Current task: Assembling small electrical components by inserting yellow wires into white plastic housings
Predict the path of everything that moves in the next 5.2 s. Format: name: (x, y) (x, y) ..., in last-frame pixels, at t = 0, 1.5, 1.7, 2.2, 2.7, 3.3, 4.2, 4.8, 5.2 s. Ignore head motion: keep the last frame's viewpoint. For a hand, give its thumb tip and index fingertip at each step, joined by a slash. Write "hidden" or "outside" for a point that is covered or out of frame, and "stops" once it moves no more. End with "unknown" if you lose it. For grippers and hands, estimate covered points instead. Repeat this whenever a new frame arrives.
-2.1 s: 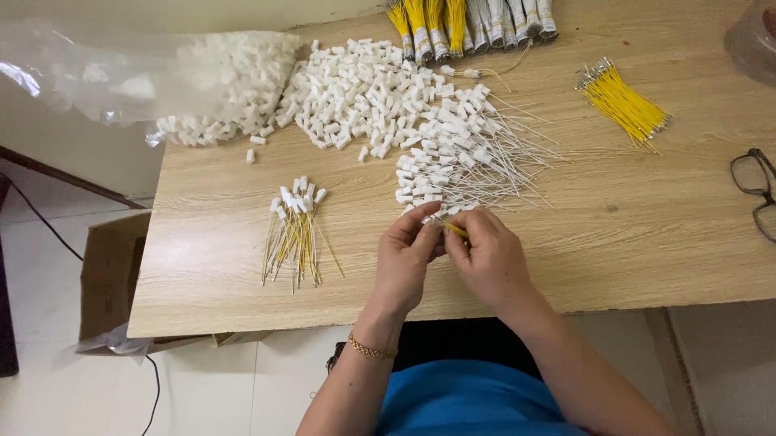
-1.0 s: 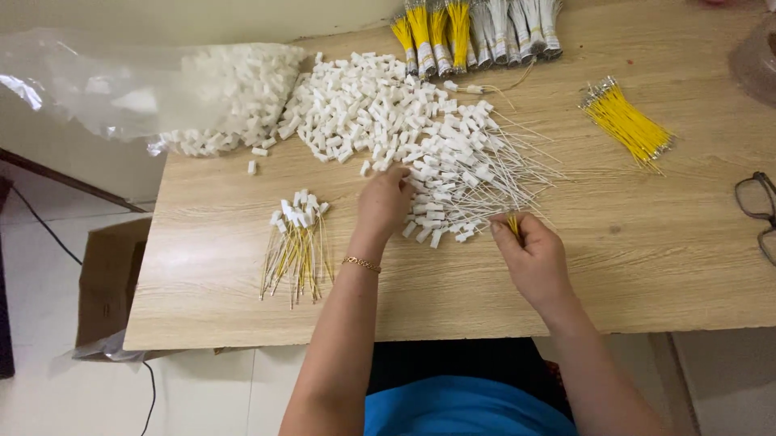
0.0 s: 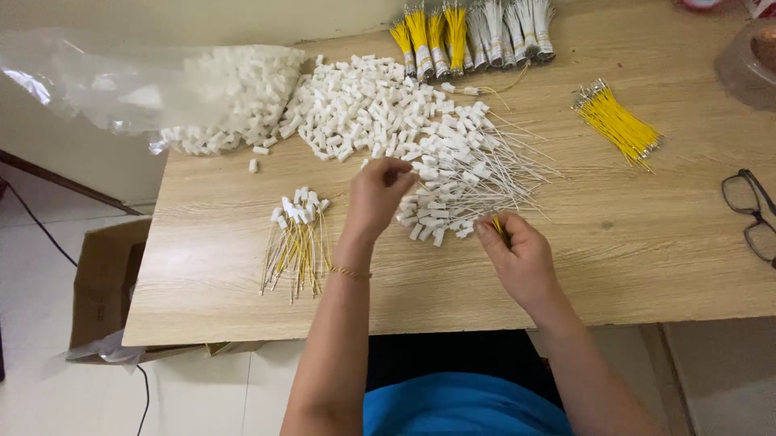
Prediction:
small bunch of yellow wires: (497, 225) (474, 223) (472, 223) (457, 228) (534, 208) (517, 215) (488, 223) stops
white housing with wire: (412, 173) (438, 223) (439, 223) (431, 232) (303, 190) hidden hidden hidden hidden
left hand: (417, 182)/(413, 170) (427, 217)/(431, 208) (428, 216)/(432, 207) (422, 223)/(425, 215) (318, 196)/(300, 182) (413, 218)/(414, 205) (423, 218)/(417, 206) (430, 222)/(430, 207) (428, 220)/(429, 203)
right hand: (483, 225)/(480, 228) (454, 224)/(460, 226) (459, 226)/(461, 233) (443, 230)/(448, 243) (519, 207)/(515, 213) (499, 218)/(499, 223) (458, 222)/(460, 216) (466, 218)/(465, 223) (468, 215)/(467, 226)

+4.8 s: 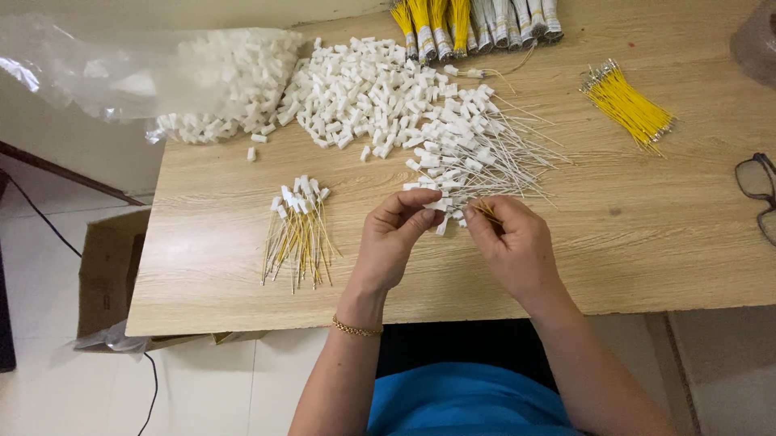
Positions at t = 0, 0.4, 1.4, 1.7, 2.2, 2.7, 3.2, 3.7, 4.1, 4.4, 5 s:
small bunch of yellow wires: (489, 213) (488, 211) (490, 218) (485, 210) (477, 216) (501, 207) (524, 199) (507, 202) (500, 208) (489, 219) (483, 218)
white housing with wire: (436, 205) (435, 205) (449, 218) (444, 217) (450, 217) hidden hidden hidden hidden hidden hidden
white housing with wire: hidden hidden hidden hidden hidden hidden hidden (413, 157) (434, 184) (457, 212) (448, 212)
left hand: (433, 212)/(433, 197) (431, 210)/(432, 193) (441, 215)/(441, 198) (436, 213)/(438, 201) (443, 212)/(443, 203) (366, 202)/(366, 188) (384, 176)/(389, 161) (411, 170)/(407, 154) (417, 185)/(425, 170) (452, 213)/(455, 205) (440, 205)/(446, 201)
right hand: (470, 208)/(468, 213) (472, 204)/(471, 216) (475, 210)/(476, 220) (468, 210)/(469, 220) (464, 218)/(467, 221) (497, 201)/(482, 202) (517, 198)/(516, 203) (499, 202)/(494, 203) (482, 210)/(484, 211) (472, 217)/(472, 217) (467, 220)/(466, 216)

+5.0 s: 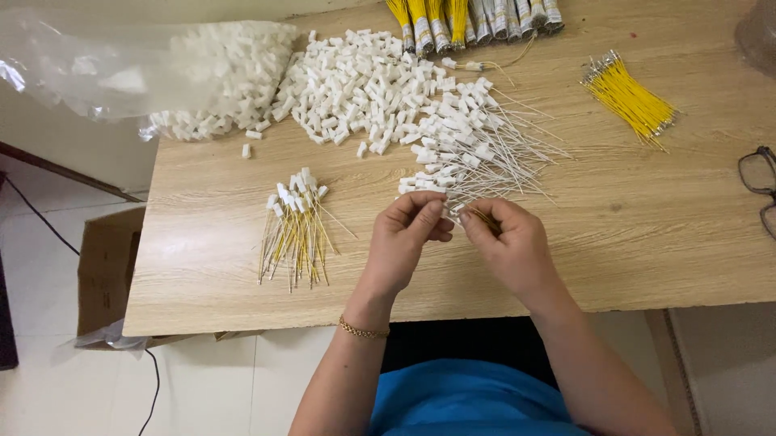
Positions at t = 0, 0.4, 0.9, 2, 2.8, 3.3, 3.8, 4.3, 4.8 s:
small bunch of yellow wires: (481, 217) (477, 217) (476, 216) (453, 219) (497, 191) (491, 211) (486, 207) (477, 218) (482, 208)
white housing with wire: (445, 211) (437, 209) (447, 212) (430, 214) (301, 175) hidden hidden hidden hidden
white housing with wire: hidden hidden hidden hidden hidden hidden (446, 175) (450, 207) (448, 206)
left hand: (437, 204)/(443, 199) (427, 201)/(436, 195) (436, 203)/(441, 194) (422, 209)/(425, 199) (321, 193)/(310, 186) (440, 203)/(435, 183) (438, 189)/(444, 179) (443, 203)/(444, 196) (444, 208)/(445, 192)
right hand: (464, 219)/(463, 215) (458, 221)/(460, 221) (462, 215)/(458, 215) (441, 219)/(442, 226) (494, 201)/(489, 188) (484, 212)/(486, 212) (482, 209)/(479, 211) (467, 214)/(461, 211) (464, 205)/(463, 201)

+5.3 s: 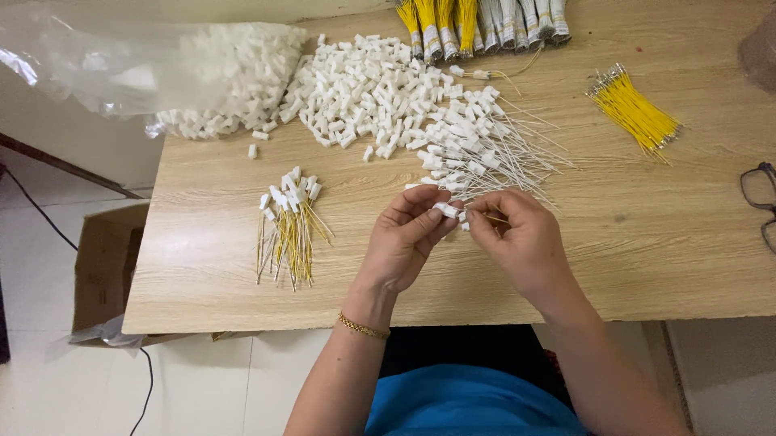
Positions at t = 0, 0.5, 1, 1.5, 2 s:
small bunch of yellow wires: (491, 218) (494, 222) (484, 220) (484, 203) (473, 187)
white housing with wire: (446, 210) (446, 213) (448, 211) (449, 196) (450, 190)
left hand: (439, 212)/(435, 190) (438, 214)/(432, 190) (439, 208)/(436, 187) (442, 192)/(443, 174) (443, 186)/(446, 169)
right hand: (471, 213)/(471, 209) (474, 216)/(477, 212) (466, 216)/(469, 213) (472, 203)/(473, 202) (462, 188)/(466, 186)

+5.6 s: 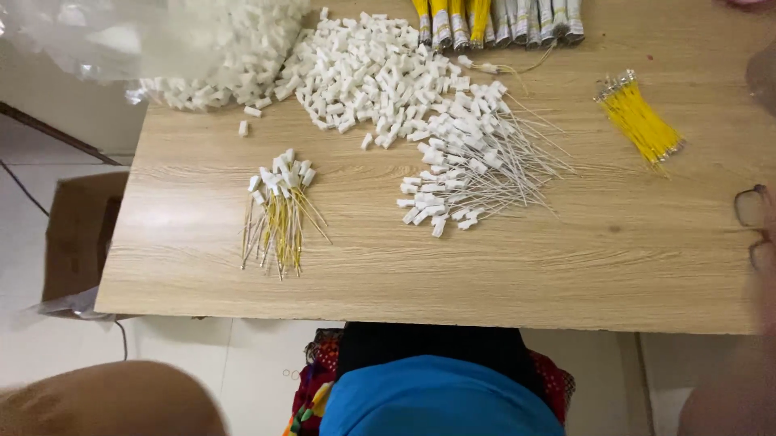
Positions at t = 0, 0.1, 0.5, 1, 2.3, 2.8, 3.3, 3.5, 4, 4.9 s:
white housing with wire: hidden hidden hidden (441, 151) (438, 169) (437, 177) (432, 183) hidden hidden hidden
right hand: (734, 206)/(706, 192) (689, 213)/(666, 200) (486, 213)/(486, 209) (481, 197)/(479, 192) (461, 174)/(457, 172) (465, 190)/(468, 186) (446, 190)/(453, 194) (453, 191)/(455, 188) (605, 140)/(644, 123) (673, 110)/(669, 112)

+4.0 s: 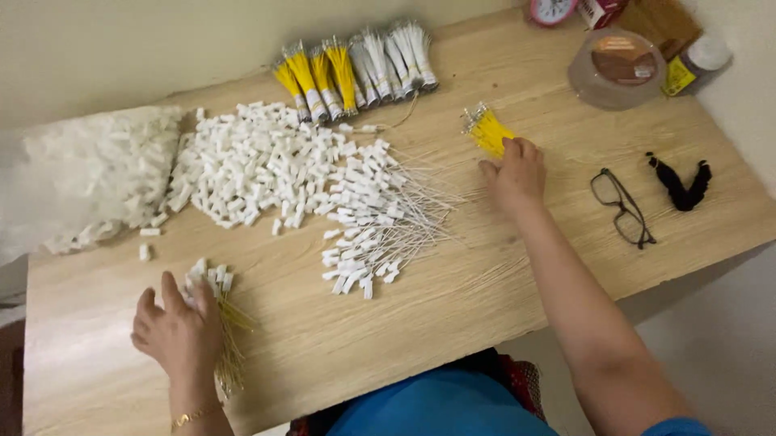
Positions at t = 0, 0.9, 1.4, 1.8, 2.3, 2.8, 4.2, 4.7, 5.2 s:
bunch of yellow wires with metal tips: hidden (512, 121) (526, 101) (547, 76) hidden hidden (382, 241) (388, 239) (392, 242)
left hand: (201, 282)/(169, 275) (220, 288)/(162, 272) (242, 286)/(198, 260) (244, 272)/(202, 245) (411, 221)/(425, 185) (384, 289)/(406, 268) (353, 257)/(355, 241) (364, 253)/(369, 246) (348, 254)/(351, 244)
right hand: (484, 163)/(507, 141) (523, 127)/(523, 127) (526, 109)/(515, 111) (543, 91)/(526, 95) (405, 250)/(409, 246) (386, 315)/(397, 317) (373, 249)/(381, 262) (379, 247)/(388, 268) (377, 256)/(387, 259)

